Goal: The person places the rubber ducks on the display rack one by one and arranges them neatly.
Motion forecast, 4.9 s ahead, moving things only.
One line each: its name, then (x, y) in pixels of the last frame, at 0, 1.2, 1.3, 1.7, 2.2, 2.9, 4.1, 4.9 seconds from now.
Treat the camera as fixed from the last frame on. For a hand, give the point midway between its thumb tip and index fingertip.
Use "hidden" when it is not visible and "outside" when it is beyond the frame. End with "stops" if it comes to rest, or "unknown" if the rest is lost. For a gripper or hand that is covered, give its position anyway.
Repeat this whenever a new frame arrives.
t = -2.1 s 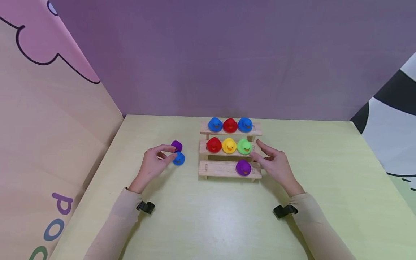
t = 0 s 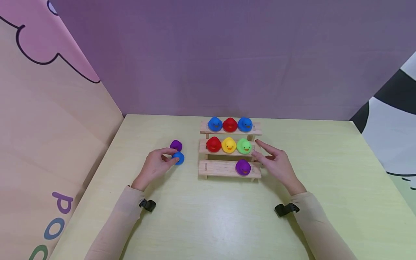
blue rubber duck: (178, 158) (184, 158) (185, 159) (188, 159) (191, 160) (199, 162) (215, 167) (224, 166)
left hand: (187, 156) (193, 157) (193, 157) (196, 158) (199, 159) (207, 160) (223, 165) (233, 163)

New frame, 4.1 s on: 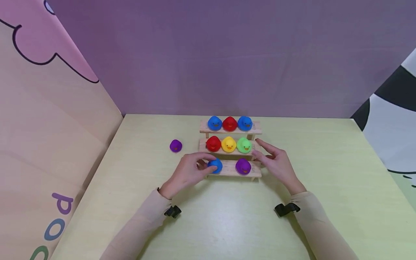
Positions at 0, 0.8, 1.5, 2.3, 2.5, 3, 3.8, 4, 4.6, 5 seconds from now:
blue rubber duck: (215, 166) (224, 166) stops
left hand: (224, 164) (233, 163) (236, 164) (230, 163) (226, 163) (219, 162) (209, 158) (206, 156) (200, 152) (197, 149)

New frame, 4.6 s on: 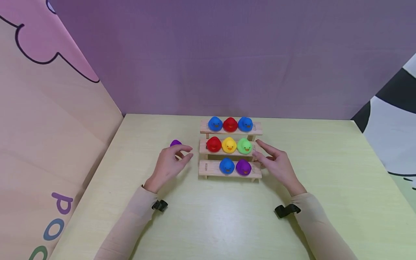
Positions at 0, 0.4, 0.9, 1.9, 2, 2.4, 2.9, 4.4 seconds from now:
purple rubber duck: (176, 144) (176, 144) (176, 146) (178, 148) (178, 149) (180, 152) (184, 155) (212, 166)
left hand: (200, 152) (197, 149) (189, 144) (188, 145) (188, 146) (190, 149) (193, 152) (221, 165)

